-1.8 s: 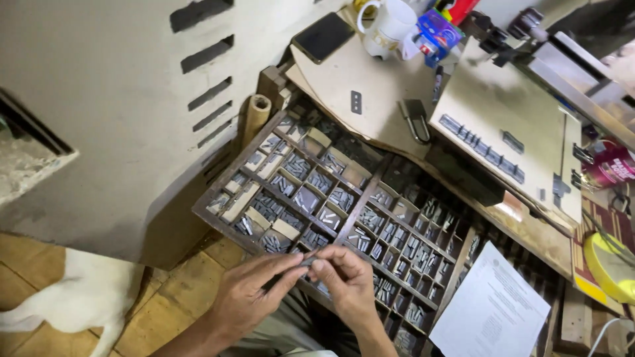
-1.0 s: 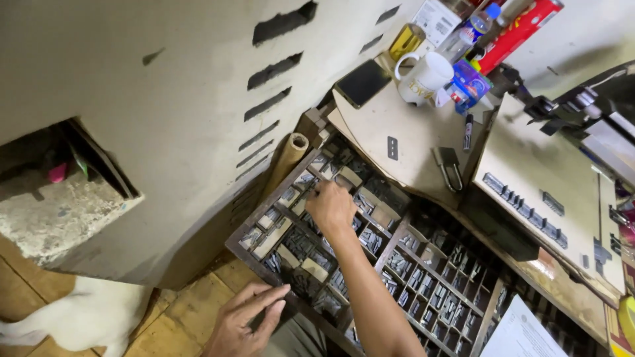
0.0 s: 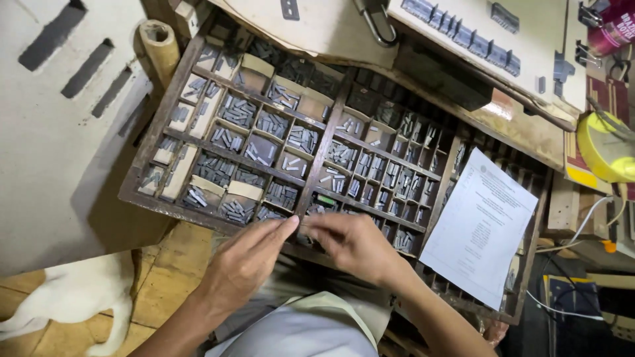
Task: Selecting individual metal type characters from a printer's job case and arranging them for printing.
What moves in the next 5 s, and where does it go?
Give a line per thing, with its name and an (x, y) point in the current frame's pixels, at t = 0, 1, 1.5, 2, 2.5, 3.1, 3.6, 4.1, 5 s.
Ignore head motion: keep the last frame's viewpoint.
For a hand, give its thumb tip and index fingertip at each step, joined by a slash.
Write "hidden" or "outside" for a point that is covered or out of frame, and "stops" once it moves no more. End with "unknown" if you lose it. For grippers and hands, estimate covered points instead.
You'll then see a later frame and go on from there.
line of metal type: hidden (314, 263) (317, 264) (316, 263) (315, 261) (242, 245) (222, 226) (176, 218) (278, 241)
small metal type piece: (303, 227) (324, 257) hidden hidden hidden hidden hidden hidden hidden
left hand: (282, 239)/(293, 219) (308, 273)/(312, 259) (313, 272)/(316, 253) (316, 289)/(328, 262) (309, 267)/(313, 241) (248, 255)/(240, 234) (228, 237)/(228, 218) (180, 228)/(172, 208) (270, 249)/(272, 234)
right hand: (311, 237)/(297, 224) (333, 261)/(337, 255) (335, 270)/(327, 256) (321, 268)/(320, 273) (318, 270)/(316, 256) (262, 238)/(259, 234) (224, 226)/(217, 222) (199, 122)/(199, 108) (286, 247)/(282, 243)

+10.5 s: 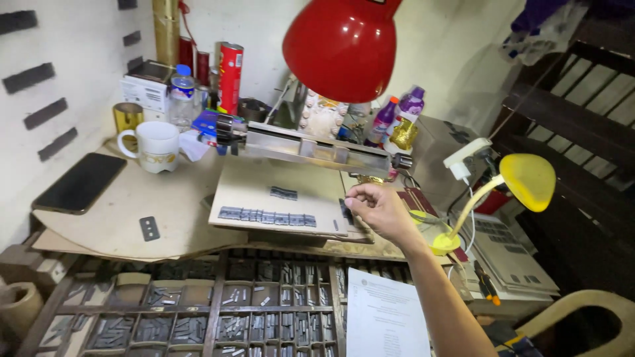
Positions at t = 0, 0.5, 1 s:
right hand: (347, 203)/(343, 196) (299, 196)/(298, 193) (311, 185)/(305, 188)

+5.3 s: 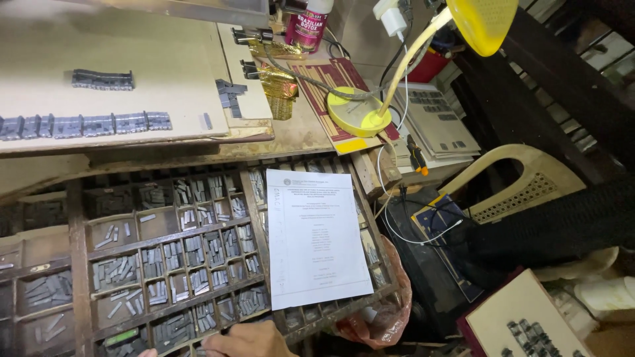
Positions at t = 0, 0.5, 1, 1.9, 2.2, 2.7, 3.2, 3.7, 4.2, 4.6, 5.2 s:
small metal type piece: hidden hidden hidden hidden hidden hidden hidden hidden (184, 347) outside hidden

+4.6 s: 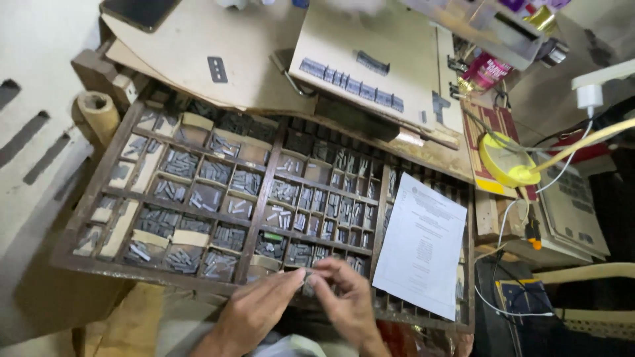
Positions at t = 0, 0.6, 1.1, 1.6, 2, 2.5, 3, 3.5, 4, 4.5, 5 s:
line of metal type: (303, 279) hidden hidden (261, 257) (267, 248) (240, 258) (212, 268) (258, 280) (265, 294) (278, 318) (284, 305)
left hand: (289, 289)/(300, 274) (257, 273)/(262, 259) (261, 274)/(264, 260) (262, 268)/(263, 258) (255, 257)/(268, 242) (210, 258)/(216, 253) (218, 273)/(210, 251) (258, 292)/(256, 277) (270, 300)/(266, 280) (280, 319)/(286, 297) (254, 301)/(262, 282)
right hand: (313, 279)/(309, 268) (326, 235)/(323, 230) (316, 227)/(318, 223) (319, 223)/(321, 231) (268, 243)/(267, 251) (261, 282)/(259, 286) (260, 286)/(257, 287) (293, 289)/(290, 275) (297, 292)/(292, 289) (284, 312)/(276, 307) (344, 243)/(338, 234)

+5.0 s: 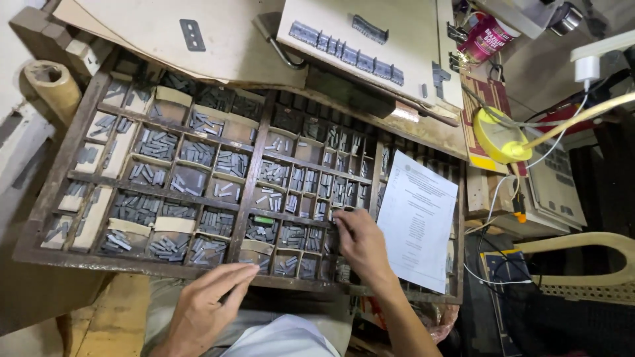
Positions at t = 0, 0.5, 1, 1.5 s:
line of metal type: (280, 290) (286, 276) (292, 262) (301, 268)
left hand: (248, 286)/(255, 266) (259, 280)/(261, 261) (288, 276)/(289, 255) (297, 273)/(301, 253)
right hand: (339, 224)/(332, 215) (322, 215)/(321, 213) (346, 249)/(341, 245) (310, 268)/(303, 259)

